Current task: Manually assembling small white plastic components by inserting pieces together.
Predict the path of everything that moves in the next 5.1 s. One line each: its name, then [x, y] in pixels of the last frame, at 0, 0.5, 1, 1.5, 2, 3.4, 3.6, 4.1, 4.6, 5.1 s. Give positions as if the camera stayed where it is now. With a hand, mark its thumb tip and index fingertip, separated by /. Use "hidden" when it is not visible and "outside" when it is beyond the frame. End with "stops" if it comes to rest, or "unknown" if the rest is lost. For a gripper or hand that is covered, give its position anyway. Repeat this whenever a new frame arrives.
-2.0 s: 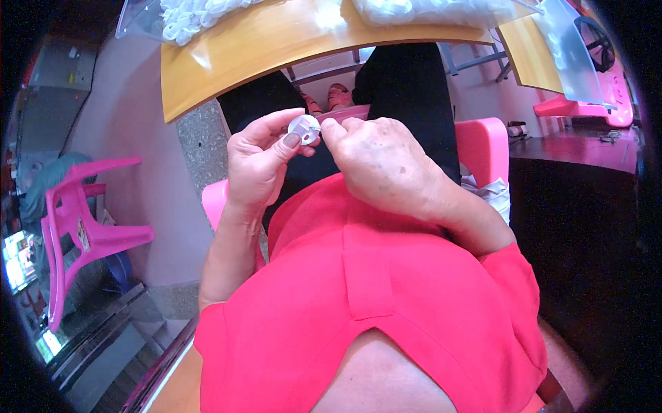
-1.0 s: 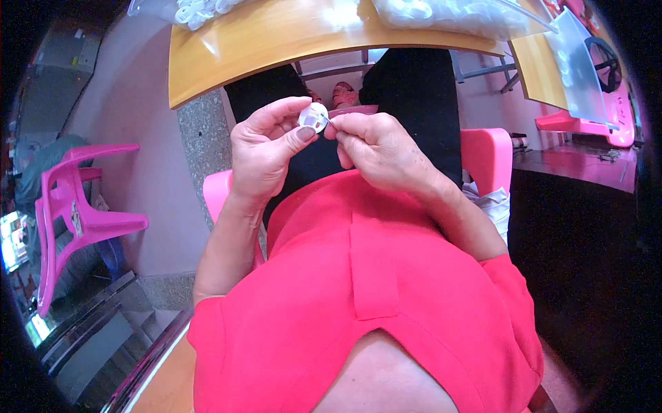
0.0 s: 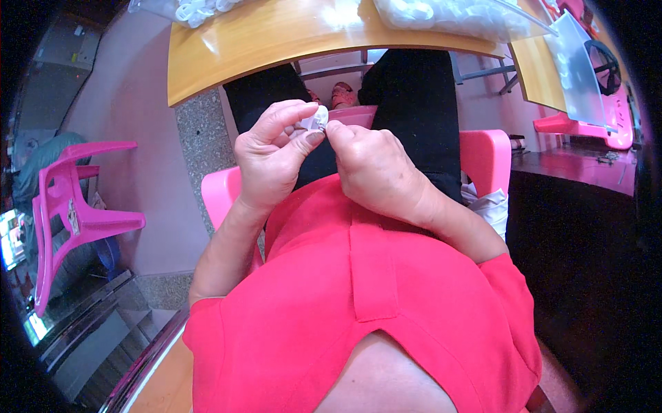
small metal hand tool with clear handle: [325, 128] [329, 136] [334, 131] [333, 133] [328, 136] [361, 129] [350, 127] [343, 129] [341, 133] [333, 126]
round white plastic component: [316, 120] [324, 130] [323, 125] [325, 126] [325, 130] [332, 121] [339, 125] [338, 126] [336, 126] [332, 117]
left hand: [320, 136]/[315, 111] [329, 141]/[325, 125] [308, 127]/[318, 110] [313, 127]/[320, 112] [319, 128]/[323, 116] [315, 117]/[323, 103] [324, 121]/[331, 108] [327, 123]/[331, 112] [327, 125]/[329, 114] [326, 114]/[327, 107]
right hand: [344, 152]/[341, 141] [358, 155]/[349, 146] [362, 154]/[358, 141] [357, 150]/[357, 140] [351, 152]/[352, 142] [389, 146]/[384, 130] [373, 142]/[370, 118] [365, 147]/[370, 136] [363, 148]/[365, 140] [356, 145]/[356, 136]

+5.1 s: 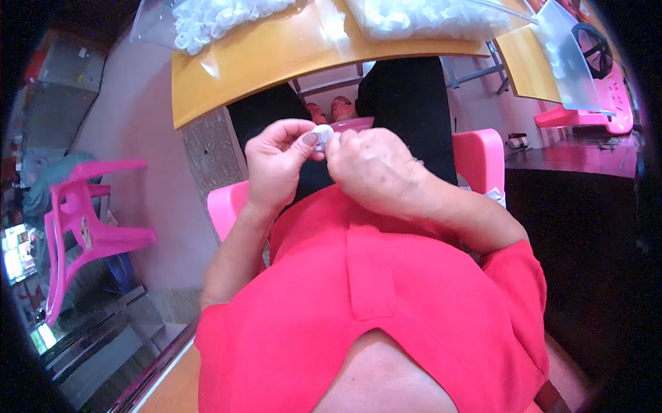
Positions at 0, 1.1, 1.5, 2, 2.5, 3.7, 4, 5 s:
small metal hand tool with clear handle: [324, 145] [380, 90] [382, 96] [392, 97] [402, 99] [347, 115] [325, 136] [305, 158]
round white plastic component: hidden hidden hidden hidden outside [327, 135] [306, 155] [289, 154]
left hand: [315, 135]/[317, 128] outside [372, 3]/[370, 3] outside outside [326, 149]/[323, 115] [305, 167]/[299, 130] [289, 162]/[289, 136]
right hand: [346, 161]/[347, 152] [395, 112]/[392, 106] [397, 118]/[397, 109] [408, 118]/[410, 109] [406, 118]/[405, 112] [338, 138]/[327, 128] [320, 160]/[308, 144] [331, 180]/[307, 153]

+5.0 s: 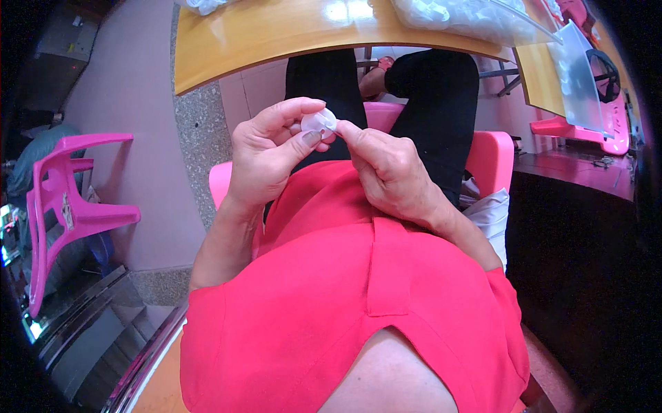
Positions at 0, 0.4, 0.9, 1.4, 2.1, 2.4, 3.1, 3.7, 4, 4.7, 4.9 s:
round white plastic component: [319, 124] [321, 120] [326, 118] [328, 118] [333, 135] [324, 120] [322, 115] [325, 113] stops
left hand: [318, 132]/[321, 104] [319, 128]/[323, 100] [318, 122]/[325, 97] [323, 122]/[327, 100] [328, 140]/[337, 121] [316, 123]/[324, 101] stops
right hand: [358, 158]/[338, 125] [357, 148]/[336, 135] [367, 156]/[355, 119] [369, 150]/[354, 116] [376, 159]/[361, 139] [376, 154]/[369, 136] [360, 147]/[352, 137] [354, 141]/[336, 138] [352, 144]/[335, 134] [361, 153]/[351, 127] [358, 153]/[349, 126]

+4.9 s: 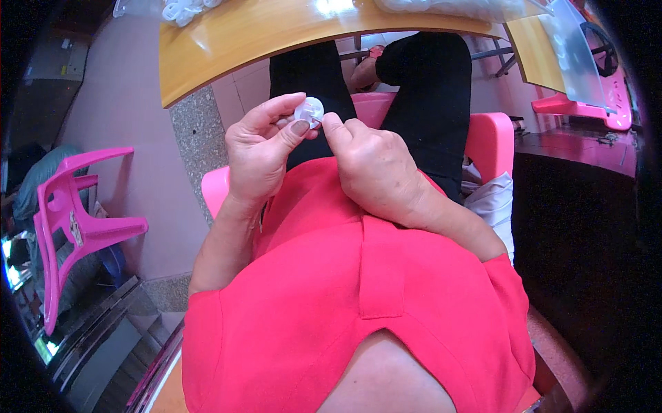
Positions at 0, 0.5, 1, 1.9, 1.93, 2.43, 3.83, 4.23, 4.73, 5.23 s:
small metal hand tool with clear handle: [320, 122] [319, 140] [342, 117] [324, 128] [325, 128] [326, 142] [344, 111] [378, 63] [387, 58] [353, 57]
round white plastic component: [309, 113] [315, 130] [306, 112] [318, 123] [318, 123] [324, 134] hidden hidden hidden hidden
round white plastic component: hidden hidden hidden hidden hidden hidden hidden outside [365, 75] [344, 102]
left hand: [305, 124]/[302, 97] [317, 131]/[317, 117] [291, 115]/[300, 101] [307, 120]/[314, 111] [308, 121]/[315, 112] [319, 132]/[322, 126] outside outside [349, 84]/[362, 71] [337, 95]/[343, 82]
right hand: [345, 148]/[333, 121] [339, 154]/[341, 141] [382, 146]/[367, 120] [351, 142]/[355, 129] [350, 142]/[357, 132] [352, 157]/[359, 150] [369, 128]/[360, 123] [391, 83]/[381, 75] [382, 75]/[369, 59] [358, 89]/[347, 82]

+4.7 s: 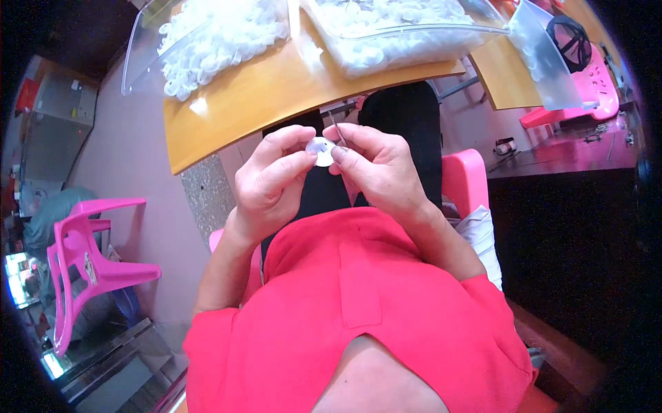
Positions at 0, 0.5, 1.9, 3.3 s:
small metal hand tool with clear handle: [339, 132] [313, 136] [303, 159] [305, 166]
round white plastic component: [322, 152] [311, 173] [301, 185] [301, 187]
left hand: [311, 160]/[315, 152] [307, 167]/[311, 155] [292, 193]/[296, 170] [295, 199]/[300, 169]
right hand: [335, 150]/[325, 135] [320, 162]/[311, 158] [312, 181]/[307, 172] [311, 184]/[305, 180]

